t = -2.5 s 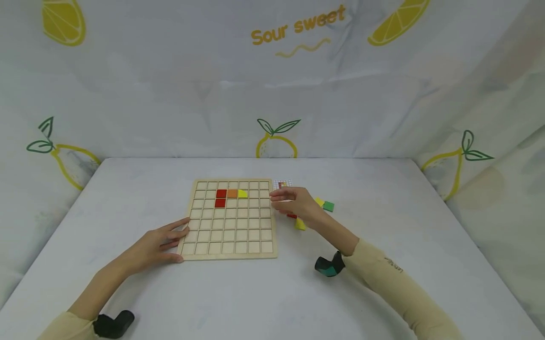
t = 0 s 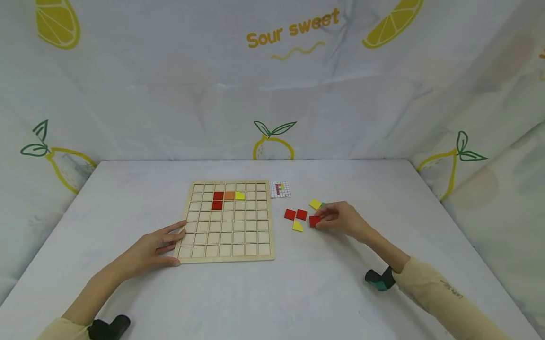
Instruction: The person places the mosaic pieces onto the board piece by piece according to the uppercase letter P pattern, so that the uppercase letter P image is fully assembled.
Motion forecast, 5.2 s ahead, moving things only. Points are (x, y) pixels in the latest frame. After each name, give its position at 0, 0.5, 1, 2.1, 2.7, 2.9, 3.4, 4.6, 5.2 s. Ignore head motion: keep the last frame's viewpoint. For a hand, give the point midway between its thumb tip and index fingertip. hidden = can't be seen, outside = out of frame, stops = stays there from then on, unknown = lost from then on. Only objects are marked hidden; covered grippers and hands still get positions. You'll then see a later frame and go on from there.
red square tile: (314, 221) (313, 220) (301, 217) (266, 212) (249, 215) (243, 215) (228, 214) (218, 215) (216, 215)
right hand: (323, 222) (323, 219) (312, 218) (275, 212) (258, 215) (252, 215) (238, 215) (227, 214) (227, 214)

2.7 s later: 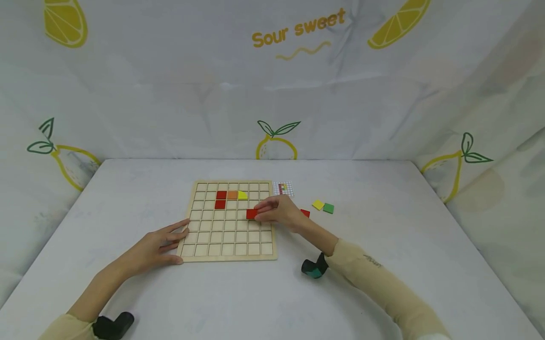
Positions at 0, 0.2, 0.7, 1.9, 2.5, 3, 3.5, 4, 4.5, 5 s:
red square tile: (252, 214) (246, 214) (232, 213) (221, 214) stops
right hand: (261, 215) (255, 215) (241, 214) (230, 214) (230, 214) (232, 213) (253, 207) (284, 204) (312, 204) (313, 215)

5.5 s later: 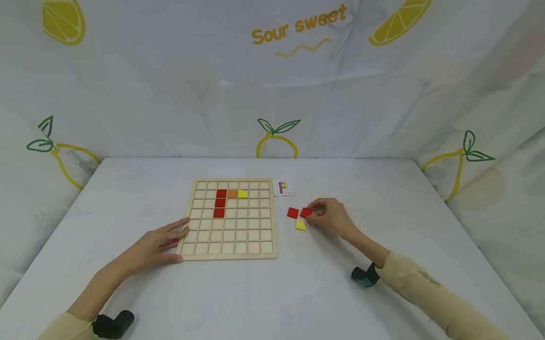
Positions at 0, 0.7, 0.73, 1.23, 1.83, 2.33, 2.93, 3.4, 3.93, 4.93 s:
red square tile: (307, 212) (306, 214) (305, 214) (297, 216) (283, 223) (273, 221) (255, 219) (240, 223) (228, 223) (223, 222)
right hand: (314, 215) (314, 216) (314, 216) (305, 218) (292, 224) (281, 223) (262, 220) (247, 224) (235, 224) (230, 224)

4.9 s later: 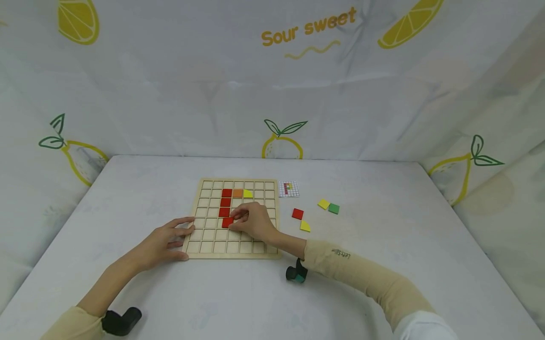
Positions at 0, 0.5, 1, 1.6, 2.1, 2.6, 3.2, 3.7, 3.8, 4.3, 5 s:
right hand: (235, 224) (234, 224) (234, 224) (234, 225) (234, 225) (235, 225) (271, 211) (305, 204) (307, 204) (306, 202) (304, 211)

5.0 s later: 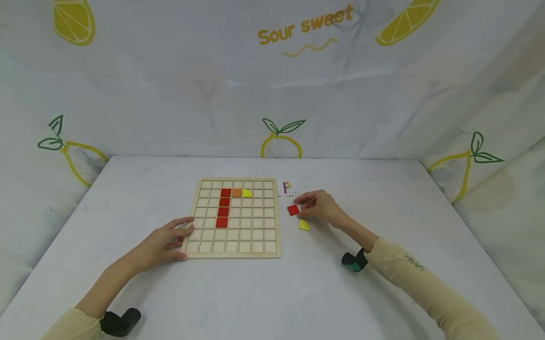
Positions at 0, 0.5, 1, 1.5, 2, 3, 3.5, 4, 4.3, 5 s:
red square tile: (293, 210) (295, 208) (298, 207) (300, 208) (288, 216) (257, 225) (238, 230) (228, 232) stops
right hand: (303, 210) (304, 210) (307, 207) (309, 207) (298, 217) (265, 227) (246, 232) (235, 235) stops

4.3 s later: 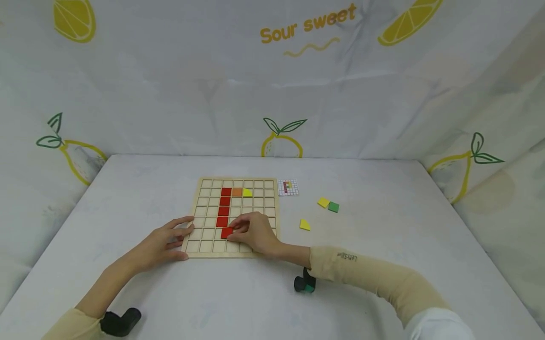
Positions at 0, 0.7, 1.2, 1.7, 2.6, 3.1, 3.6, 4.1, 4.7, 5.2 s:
right hand: (234, 235) (233, 234) (232, 237) (231, 238) (232, 237) (240, 233) (279, 219) (330, 200) (349, 197) (342, 197)

